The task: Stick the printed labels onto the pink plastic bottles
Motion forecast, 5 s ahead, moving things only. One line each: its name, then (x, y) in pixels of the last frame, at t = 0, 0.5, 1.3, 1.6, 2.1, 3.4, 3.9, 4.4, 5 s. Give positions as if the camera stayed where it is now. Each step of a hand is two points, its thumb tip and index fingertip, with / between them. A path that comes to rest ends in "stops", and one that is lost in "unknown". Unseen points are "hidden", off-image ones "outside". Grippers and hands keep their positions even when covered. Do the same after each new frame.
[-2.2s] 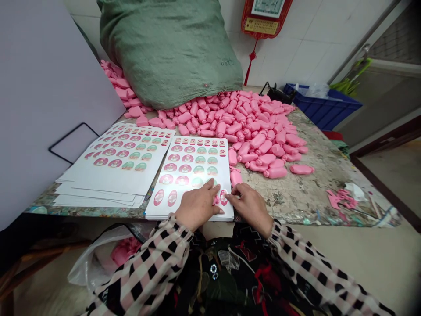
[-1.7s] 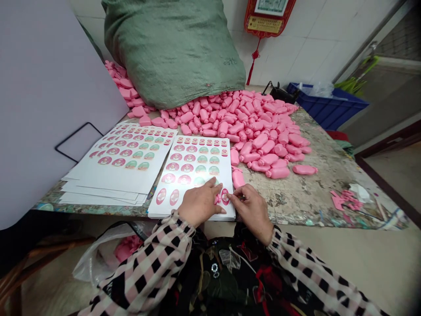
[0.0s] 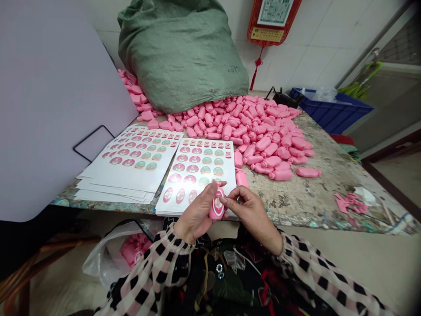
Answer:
pink plastic bottle: (241, 179) (241, 179) (242, 177) (249, 179) (194, 211) (207, 199) stops
oval pink label: (218, 203) (224, 209) hidden hidden hidden hidden hidden hidden hidden
left hand: (218, 186)/(226, 183) (234, 216)/(229, 195) unknown
right hand: (224, 199)/(228, 202) (231, 197)/(238, 189) (241, 181)/(246, 174) (244, 179)/(247, 172) (231, 196)/(226, 194) (228, 197)/(227, 199) (227, 204)/(225, 207) (227, 201)/(227, 204) (225, 194)/(225, 198)

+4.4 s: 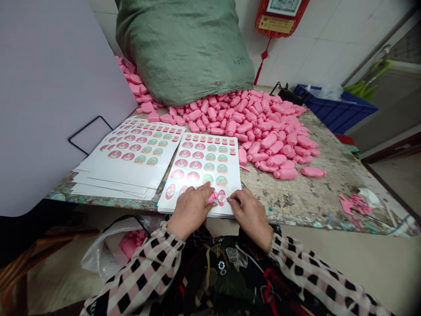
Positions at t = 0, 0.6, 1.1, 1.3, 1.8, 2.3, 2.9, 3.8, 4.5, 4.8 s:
pink plastic bottle: (211, 198) (211, 198) (212, 197) (212, 198) (211, 198) (216, 211) (223, 222) (211, 205) (218, 203) (219, 202)
left hand: (214, 203)/(216, 191) (215, 203)/(216, 191) (214, 203)/(214, 190) (214, 203)/(214, 190) (214, 203)/(214, 191) (217, 218)/(223, 202) (218, 223)/(231, 200) (206, 185)/(221, 187) (214, 182)/(228, 185) (214, 182)/(229, 184)
right hand: (232, 200)/(231, 202) (230, 192)/(230, 196) (228, 188)/(228, 191) (229, 189)/(229, 192) (229, 194)/(230, 196) (226, 194)/(231, 197) (226, 193)/(230, 196) (231, 196)/(238, 198) (227, 199)/(231, 201) (228, 200)/(231, 201)

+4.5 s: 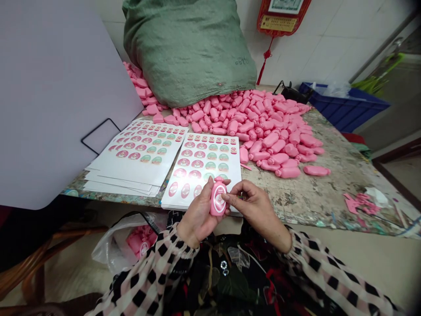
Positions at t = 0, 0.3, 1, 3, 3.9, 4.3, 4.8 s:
pink plastic bottle: (244, 155) (244, 155) (244, 155) (244, 146) (199, 203) stops
left hand: (213, 179)/(227, 182) (213, 178)/(228, 181) (228, 193)/(230, 188) (183, 210)/(184, 199) (201, 207)/(202, 193) (204, 204)/(200, 197) (203, 205)/(200, 193)
right hand: (226, 195)/(231, 198) (226, 196)/(230, 198) (231, 200)/(232, 204) (241, 149)/(241, 147) (218, 188)/(218, 187) (219, 189)/(218, 189) (219, 188)/(221, 190)

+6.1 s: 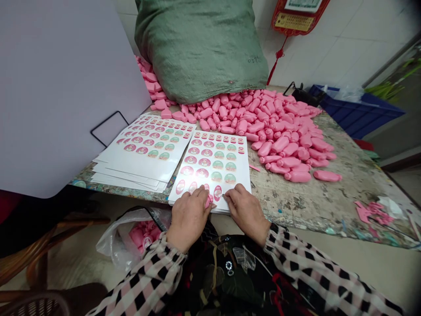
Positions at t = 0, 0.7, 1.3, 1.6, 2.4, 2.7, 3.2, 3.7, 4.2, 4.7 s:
pink plastic bottle: (209, 201) (209, 201) (209, 201) (209, 201) (219, 219) (218, 220) (202, 214) (217, 200) stops
oval pink label: (218, 193) (218, 193) (218, 193) (218, 193) (217, 193) (218, 187) (230, 184) (221, 199) (219, 200) (222, 203)
left hand: (212, 204)/(209, 191) (211, 205)/(209, 192) (211, 205)/(209, 192) (211, 204)/(211, 192) (217, 220)/(228, 197) (216, 220)/(227, 198) (201, 199)/(210, 193) (212, 177)/(227, 181) (211, 175)/(230, 181) (235, 206)/(229, 188)
right hand: (228, 197)/(226, 198) (224, 186)/(224, 187) (225, 192)/(225, 194) (223, 190)/(228, 194) (223, 190)/(227, 192) (222, 184)/(227, 187) (235, 184)/(240, 187) (228, 198)/(234, 199) (225, 199)/(230, 200) (230, 202)/(233, 206)

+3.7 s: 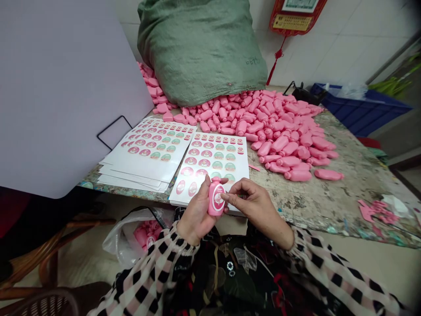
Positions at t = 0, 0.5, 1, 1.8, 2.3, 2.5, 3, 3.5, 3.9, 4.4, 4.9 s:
pink plastic bottle: (216, 198) (216, 198) (218, 200) (187, 218) (138, 251) hidden hidden hidden hidden hidden hidden
pink plastic bottle: (299, 176) (299, 176) (299, 176) (299, 176) (299, 179) (299, 183) (203, 219) (187, 199) (196, 200) stops
oval pink label: (218, 197) (217, 199) (220, 202) (186, 223) hidden hidden hidden hidden hidden hidden hidden
left hand: (210, 177)/(226, 180) (209, 175)/(228, 180) (233, 204)/(227, 187) (197, 213)/(197, 205) (146, 236)/(145, 239) (149, 233)/(149, 229) (196, 202)/(207, 199) (194, 202)/(192, 192) (203, 203)/(200, 190) stops
right hand: (225, 196)/(232, 198) (223, 197)/(228, 198) (228, 200)/(231, 204) (279, 178)/(274, 173) (296, 183)/(300, 177) (292, 187)/(298, 182) (208, 208)/(207, 196) (215, 184)/(216, 184) (212, 184)/(216, 186) (213, 187)/(215, 188) (215, 191)/(214, 192)

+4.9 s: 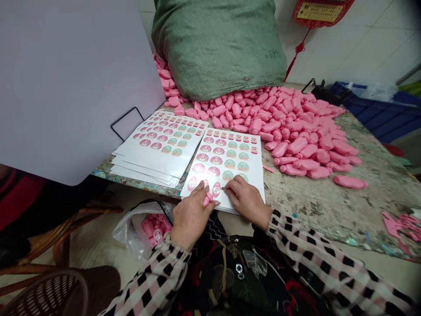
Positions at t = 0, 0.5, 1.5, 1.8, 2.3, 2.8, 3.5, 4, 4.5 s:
pink plastic bottle: (208, 199) (208, 199) (207, 200) (207, 200) (206, 201) (207, 200) (200, 208) (216, 205) (224, 204)
oval pink label: (216, 189) (216, 189) (216, 189) (216, 189) (216, 189) (216, 189) (223, 186) (220, 197) (220, 201)
left hand: (216, 201)/(211, 187) (215, 202)/(211, 187) (214, 201)/(212, 188) (214, 201)/(212, 188) (215, 201)/(211, 187) (215, 201)/(211, 188) (214, 207)/(208, 189) (210, 180)/(222, 181) (216, 177)/(232, 179)
right hand: (228, 190)/(227, 191) (224, 197)/(223, 199) (224, 184)/(223, 185) (224, 184)/(225, 185) (225, 188)/(224, 189) (220, 186)/(226, 189) (227, 184)/(232, 187) (227, 194)/(235, 196) (227, 198)/(234, 200)

